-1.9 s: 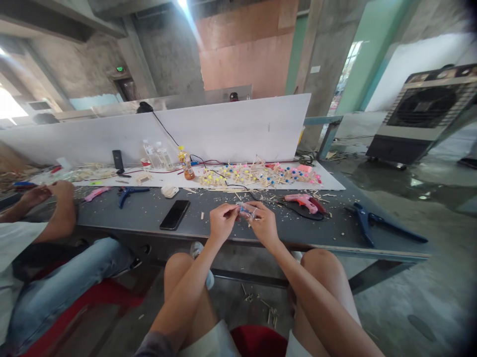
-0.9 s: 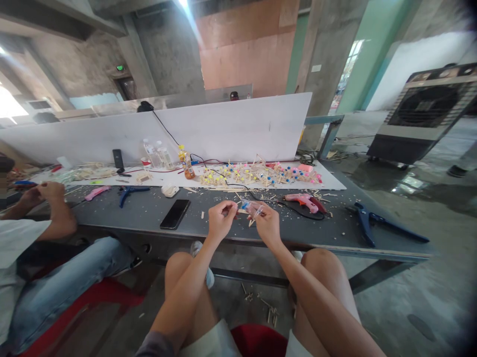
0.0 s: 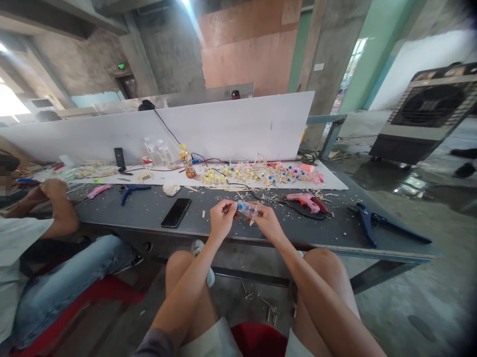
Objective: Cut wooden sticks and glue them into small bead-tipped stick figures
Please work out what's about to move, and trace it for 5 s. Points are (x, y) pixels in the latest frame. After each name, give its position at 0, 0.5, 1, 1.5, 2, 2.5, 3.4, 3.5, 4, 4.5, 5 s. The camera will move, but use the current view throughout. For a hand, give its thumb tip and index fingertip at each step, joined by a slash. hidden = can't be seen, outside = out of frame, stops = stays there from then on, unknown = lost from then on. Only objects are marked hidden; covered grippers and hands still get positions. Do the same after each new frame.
right hand: (244, 211)/(239, 208) (245, 212)/(243, 209) (244, 212)/(242, 210) (245, 211)/(243, 210) (244, 214)/(239, 212) (245, 216)/(234, 210) (243, 218)/(232, 215) (243, 219)/(232, 215) (243, 217)/(232, 211) (246, 219)/(234, 212) (245, 222)/(235, 215)

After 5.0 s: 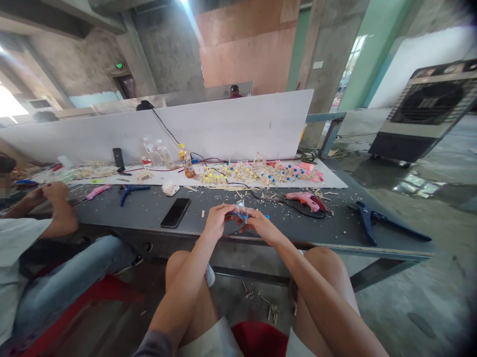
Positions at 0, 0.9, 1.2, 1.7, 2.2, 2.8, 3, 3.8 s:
small clear plastic bag of blue clay: (241, 211) (246, 204) (244, 208) (240, 205) (237, 203) stops
left hand: (236, 206)/(236, 209) (245, 207)/(246, 215) (237, 201)/(238, 210) (230, 199)/(232, 207) (226, 197)/(228, 205) stops
right hand: (244, 221)/(234, 215) (245, 208)/(241, 208) (243, 211)/(240, 212) (248, 209)/(247, 208) (254, 202)/(252, 197) (257, 199)/(255, 206) (254, 202)/(252, 201) (257, 200)/(254, 200)

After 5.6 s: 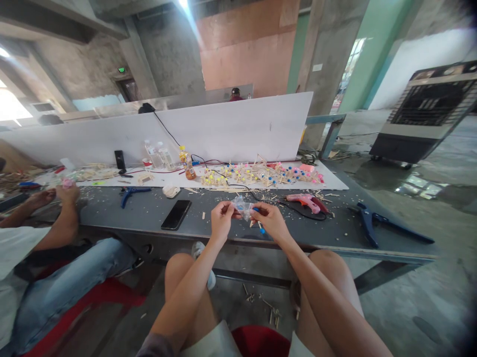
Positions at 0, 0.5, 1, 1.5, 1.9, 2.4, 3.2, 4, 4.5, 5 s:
small clear plastic bag of blue clay: (243, 208) (244, 218) (243, 217) (240, 218) (240, 217) (240, 218) (242, 217) (241, 219) (235, 210) (244, 218)
left hand: (235, 203)/(235, 206) (251, 225)/(254, 208) (247, 220)/(248, 209) (243, 220)/(247, 210) (242, 219)/(248, 206) (244, 218)/(250, 206) (246, 220)/(250, 205) (245, 222)/(247, 204) (241, 216)/(237, 203) (245, 222)/(246, 209)
right hand: (249, 210)/(249, 209) (251, 215)/(248, 218) (249, 215)/(249, 211) (245, 218)/(243, 216) (247, 220)/(242, 224) (249, 222)/(240, 226) (251, 224)/(237, 226) (247, 221)/(242, 219) (260, 202)/(258, 201) (248, 212)/(250, 216)

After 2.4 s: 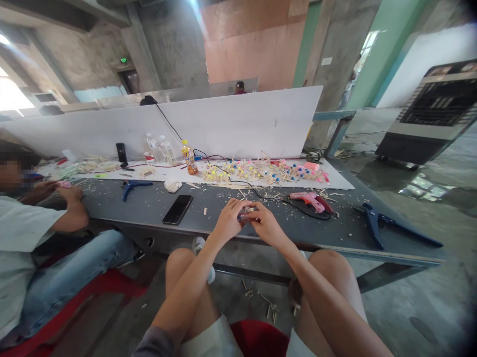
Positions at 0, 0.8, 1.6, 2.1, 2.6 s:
small clear plastic bag of blue clay: (243, 215) (245, 214) (244, 216) (237, 207) (246, 215)
small blue clay ball: hidden hidden hidden (264, 199) (263, 214)
left hand: (247, 215)/(253, 203) (249, 218)/(253, 202) (248, 219)/(250, 201) (244, 213)/(240, 200) (248, 220)/(250, 206)
right hand: (252, 219)/(242, 223) (253, 221)/(239, 222) (250, 218)/(245, 216) (265, 199)/(261, 198) (251, 209)/(253, 214)

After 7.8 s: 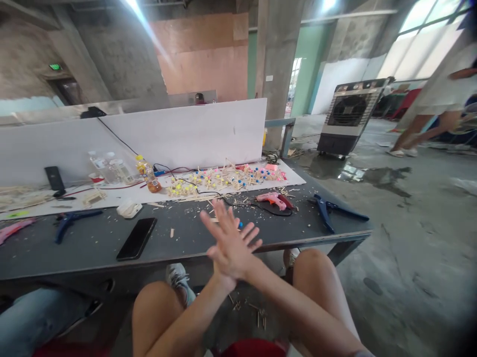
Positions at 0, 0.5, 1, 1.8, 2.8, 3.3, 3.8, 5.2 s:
right hand: (200, 256)/(203, 218) (200, 265)/(202, 221) (206, 253)/(208, 215) (210, 248)/(215, 213) (207, 263)/(208, 221) (205, 260)/(204, 222) (209, 256)/(211, 217) (232, 230)/(225, 219)

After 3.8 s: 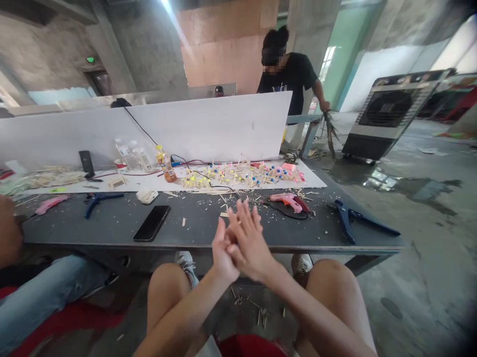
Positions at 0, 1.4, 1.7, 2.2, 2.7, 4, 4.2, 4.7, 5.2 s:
right hand: (221, 249)/(226, 210) (245, 226)/(239, 214) (246, 225)/(241, 217) (247, 226)/(242, 218) (246, 229)/(240, 219) stops

